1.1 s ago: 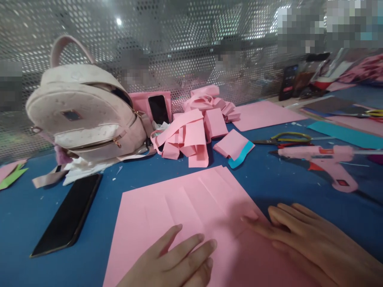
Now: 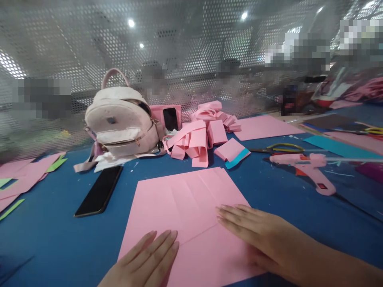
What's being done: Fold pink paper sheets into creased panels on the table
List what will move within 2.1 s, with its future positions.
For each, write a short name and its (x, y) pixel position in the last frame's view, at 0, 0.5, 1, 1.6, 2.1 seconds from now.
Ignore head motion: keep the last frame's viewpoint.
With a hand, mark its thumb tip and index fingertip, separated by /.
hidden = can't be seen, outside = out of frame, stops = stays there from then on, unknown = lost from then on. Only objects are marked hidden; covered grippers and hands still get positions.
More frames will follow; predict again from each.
creased pink paper sheet: (183, 206) (184, 205) (187, 199) (189, 198) (189, 202)
left hand: (170, 279)/(181, 247) (163, 259)/(169, 248) (160, 221)/(158, 230) (151, 220)/(154, 224) (144, 237)/(152, 237)
right hand: (242, 252)/(216, 222) (243, 210)/(232, 211) (236, 213)/(242, 220) (242, 214)/(236, 218) (243, 206)/(236, 210)

